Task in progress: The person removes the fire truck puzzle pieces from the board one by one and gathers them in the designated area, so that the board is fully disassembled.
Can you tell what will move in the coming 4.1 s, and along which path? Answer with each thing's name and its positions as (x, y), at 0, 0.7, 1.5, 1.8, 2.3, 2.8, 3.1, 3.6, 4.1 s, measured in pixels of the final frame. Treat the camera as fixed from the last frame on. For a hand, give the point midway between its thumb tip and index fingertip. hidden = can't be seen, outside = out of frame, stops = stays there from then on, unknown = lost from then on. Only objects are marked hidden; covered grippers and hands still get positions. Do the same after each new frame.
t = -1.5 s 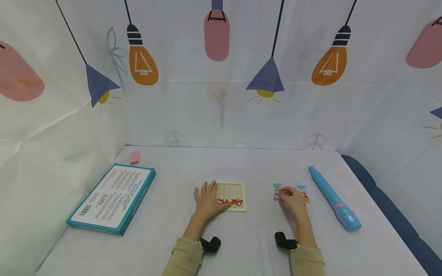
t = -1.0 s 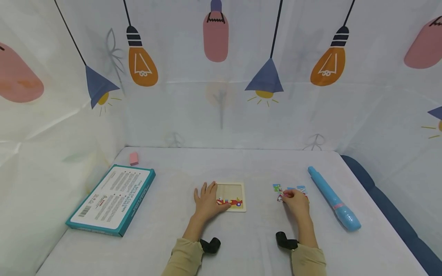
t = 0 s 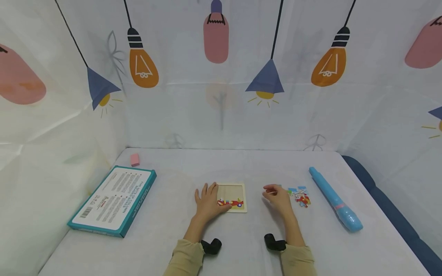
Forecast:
red and yellow corner puzzle piece with wheel: (239, 205) (239, 205) (239, 205) (239, 204) (242, 202) (267, 199) (281, 201) (296, 208) (306, 214)
right hand: (266, 193) (245, 202) (240, 208) (240, 207) (244, 203) (269, 200) (283, 202) (301, 208) (311, 214)

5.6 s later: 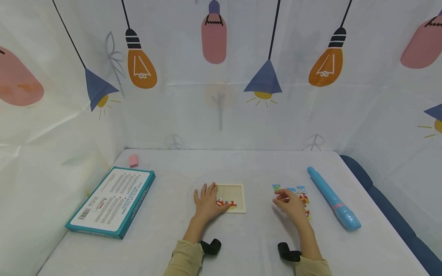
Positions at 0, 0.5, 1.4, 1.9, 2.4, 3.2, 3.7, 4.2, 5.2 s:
red edge puzzle piece with blue wheel: (230, 204) (230, 204) (230, 204) (227, 205) (233, 202) (278, 205) (289, 211) stops
right hand: (277, 199) (258, 199) (234, 206) (231, 210) (238, 204) (284, 208) (296, 210) (299, 211) (254, 198)

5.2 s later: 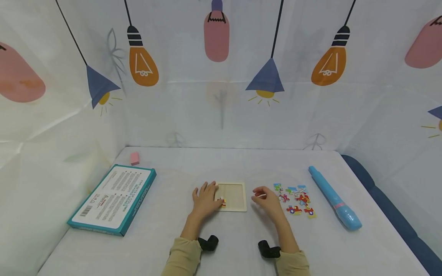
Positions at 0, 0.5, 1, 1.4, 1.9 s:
right hand: (255, 197) (241, 198) (225, 203) (223, 203) (231, 197)

